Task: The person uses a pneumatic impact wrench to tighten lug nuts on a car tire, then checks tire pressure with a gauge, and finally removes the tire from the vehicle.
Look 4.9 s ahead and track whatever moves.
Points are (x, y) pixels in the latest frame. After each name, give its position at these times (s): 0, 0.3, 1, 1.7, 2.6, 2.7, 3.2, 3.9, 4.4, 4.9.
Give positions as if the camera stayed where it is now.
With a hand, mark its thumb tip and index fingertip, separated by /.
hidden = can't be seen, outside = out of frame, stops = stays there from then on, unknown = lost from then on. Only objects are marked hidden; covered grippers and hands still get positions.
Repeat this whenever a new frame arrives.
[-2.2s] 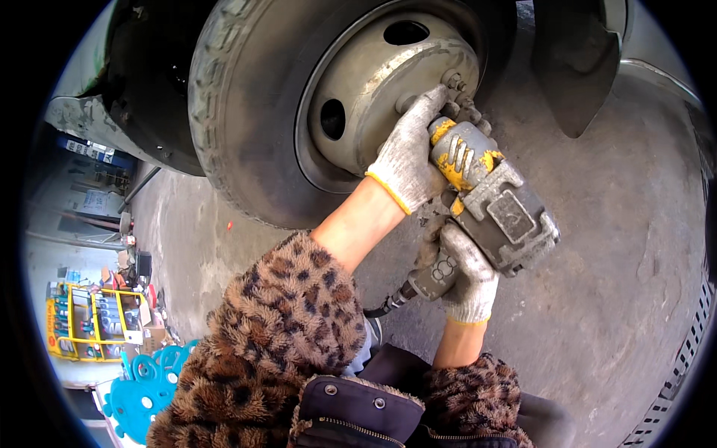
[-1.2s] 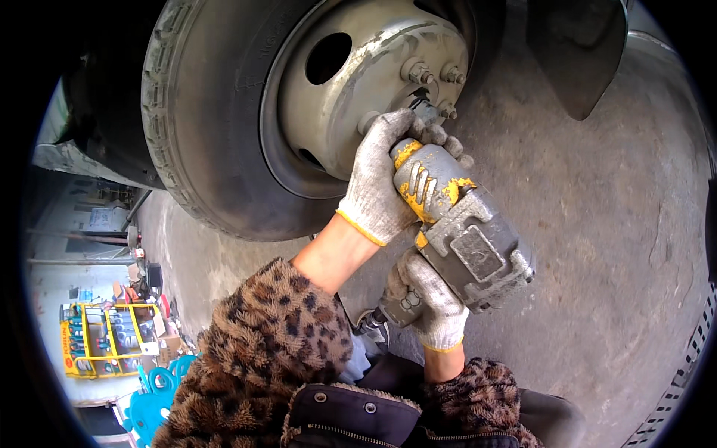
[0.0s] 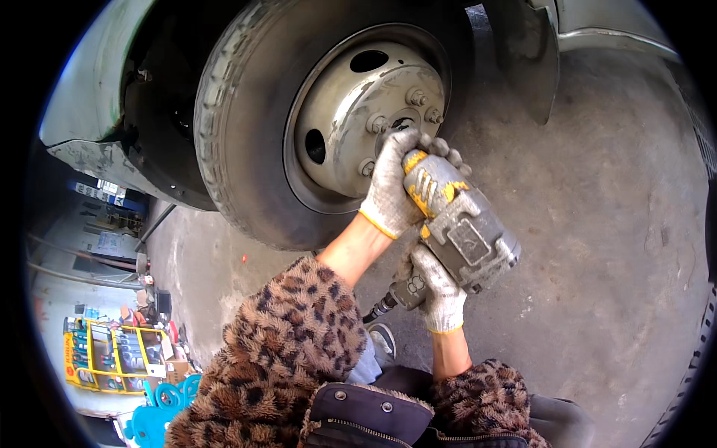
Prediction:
grey and yellow pneumatic impact wrench: (457, 220) (467, 224) (458, 231) (450, 231) (462, 207) (461, 211) (426, 233) (437, 232) (444, 239) (479, 248)
black air hose with metal coupler: (373, 314) (383, 320) (365, 311) (374, 321) (378, 316) (377, 317) (369, 317) (359, 316) (362, 324) (371, 331)
left hand: (416, 129)/(423, 142) (417, 126)/(428, 141) (412, 139)/(421, 155) (408, 145)/(413, 161) (410, 115)/(421, 133) (403, 112)/(423, 130) (371, 133)/(396, 127) (397, 134)/(411, 153) (397, 148)/(409, 166) (428, 161)/(448, 173)
right hand: (414, 259)/(417, 249) (421, 265)/(426, 248) (415, 275)/(416, 267) (411, 269)/(409, 270) (425, 245)/(424, 229) (420, 249)/(423, 230) (396, 282)/(411, 242) (398, 270)/(397, 266) (409, 274)/(412, 264) (449, 280)/(448, 251)

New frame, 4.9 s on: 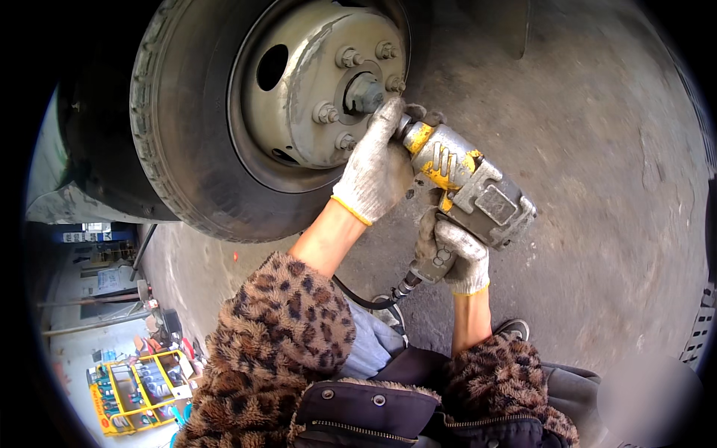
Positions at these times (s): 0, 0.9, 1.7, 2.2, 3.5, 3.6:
grey and yellow pneumatic impact wrench: (470, 188) (556, 205) (524, 190) (520, 200) (517, 192) (516, 191)
black air hose with metal coupler: (367, 302) (293, 290) (385, 299) (397, 294) (414, 278) (411, 274)
steel impact socket: (398, 123) (598, 120) (358, 127) (346, 130) (357, 137) (355, 135)
left hand: (392, 100)/(418, 109) (466, 318)/(453, 264) (350, 102)/(369, 122) (323, 111)/(351, 116) (350, 123)/(356, 139) (349, 123)/(355, 138)
right hand: (444, 231)/(437, 198) (531, 251)/(504, 210) (498, 247)/(498, 189) (489, 252)/(497, 191) (499, 234)/(490, 193) (498, 235)/(490, 193)

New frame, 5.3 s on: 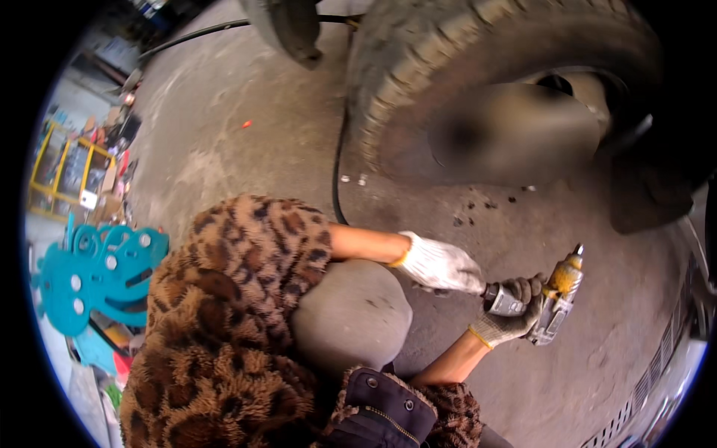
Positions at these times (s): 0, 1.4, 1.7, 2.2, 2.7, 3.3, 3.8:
grey and yellow pneumatic impact wrench: (557, 300) (309, 197) (224, 155) (176, 93) (204, 82) (194, 76) hidden
black air hose with metal coupler: (337, 196) hidden hidden hidden (101, 50) outside hidden
right hand: (543, 297)/(546, 278) (60, 125)/(55, 130) (67, 115)/(64, 119) (82, 86)/(81, 87) (130, 50)/(129, 50) (162, 27)/(165, 29) (198, 0)/(200, 2)

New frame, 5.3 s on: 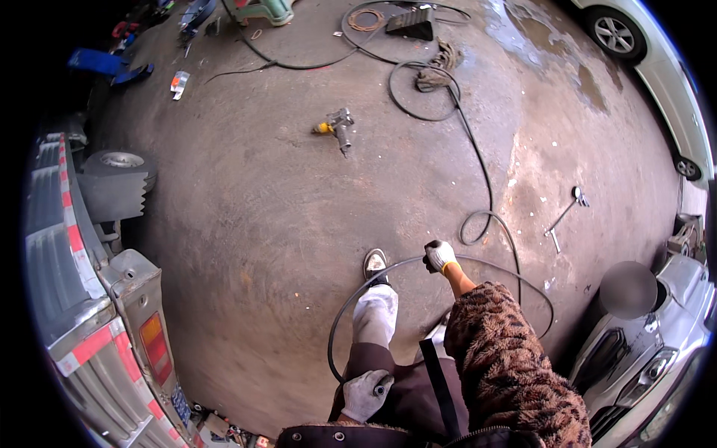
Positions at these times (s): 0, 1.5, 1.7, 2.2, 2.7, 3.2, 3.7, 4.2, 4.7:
black air hose with metal coupler: (364, 286) (326, 251) (341, 214) (469, 199) (632, 292) (604, 257) (573, 249) (572, 277) (572, 255)
silver combination spanner: (555, 240) (555, 240) (555, 240) (555, 240) (555, 240) (555, 240) (557, 243) (562, 231) (581, 246)
right hand: (429, 246)/(425, 249) (465, 218)/(468, 215) (459, 212)/(461, 212) (451, 308)/(451, 305) (586, 322)/(577, 326) (608, 255)/(600, 257) (593, 245)/(585, 253) (590, 264)/(581, 272) (587, 255)/(579, 260)

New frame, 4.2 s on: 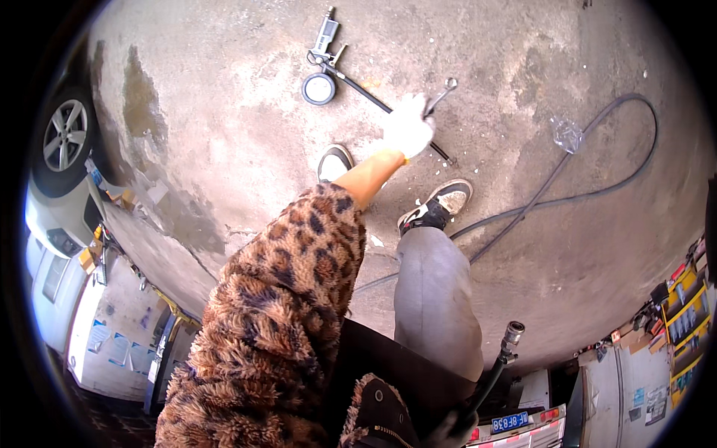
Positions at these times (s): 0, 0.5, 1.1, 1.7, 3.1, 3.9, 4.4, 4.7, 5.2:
black air hose with metal coupler: (491, 375) (452, 368) (453, 440) outside (559, 447) (655, 411) hidden hidden hidden
tire inflator with pressure gauge: (324, 69) (344, 99) outside outside outside hidden hidden hidden hidden
silver combination spanner: (438, 99) (479, 258) outside hidden hidden hidden hidden hidden hidden
left hand: (427, 118)/(429, 105) (371, 135)/(363, 124) outside outside outside unknown
right hand: (451, 411)/(463, 408) (434, 408)/(446, 401) outside/(398, 439) outside outside (656, 415)/(660, 404) unknown

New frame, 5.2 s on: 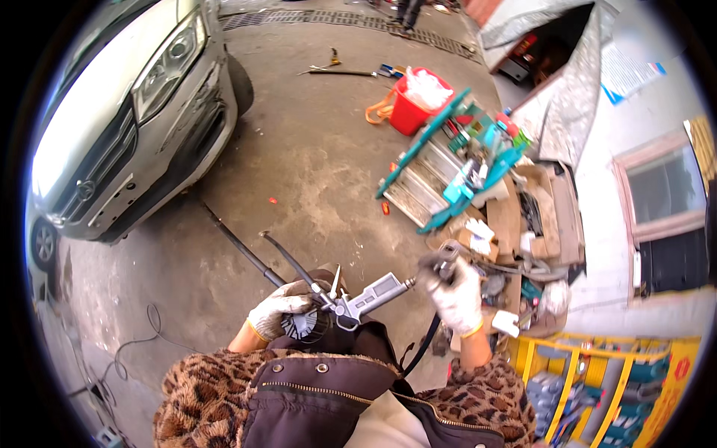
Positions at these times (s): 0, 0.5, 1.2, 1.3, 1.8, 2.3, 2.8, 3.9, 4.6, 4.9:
black air hose with metal coupler: (427, 339) (400, 68) outside outside outside outside outside hidden (311, 23) (299, 27)
tire inflator with pressure gauge: (336, 310) (292, 100) (294, 10) (287, 7) outside outside outside outside (284, 29) (268, 35)
left hand: (304, 303)/(325, 291) (265, 89)/(282, 97) (276, 1)/(278, 15) outside/(273, 13) outside outside outside outside (236, 64)/(242, 58) (230, 72)/(230, 67)
right hand: (423, 272)/(427, 261) (374, 31)/(366, 31) outside outside outside outside outside outside (301, 32)/(304, 33) (286, 40)/(288, 41)

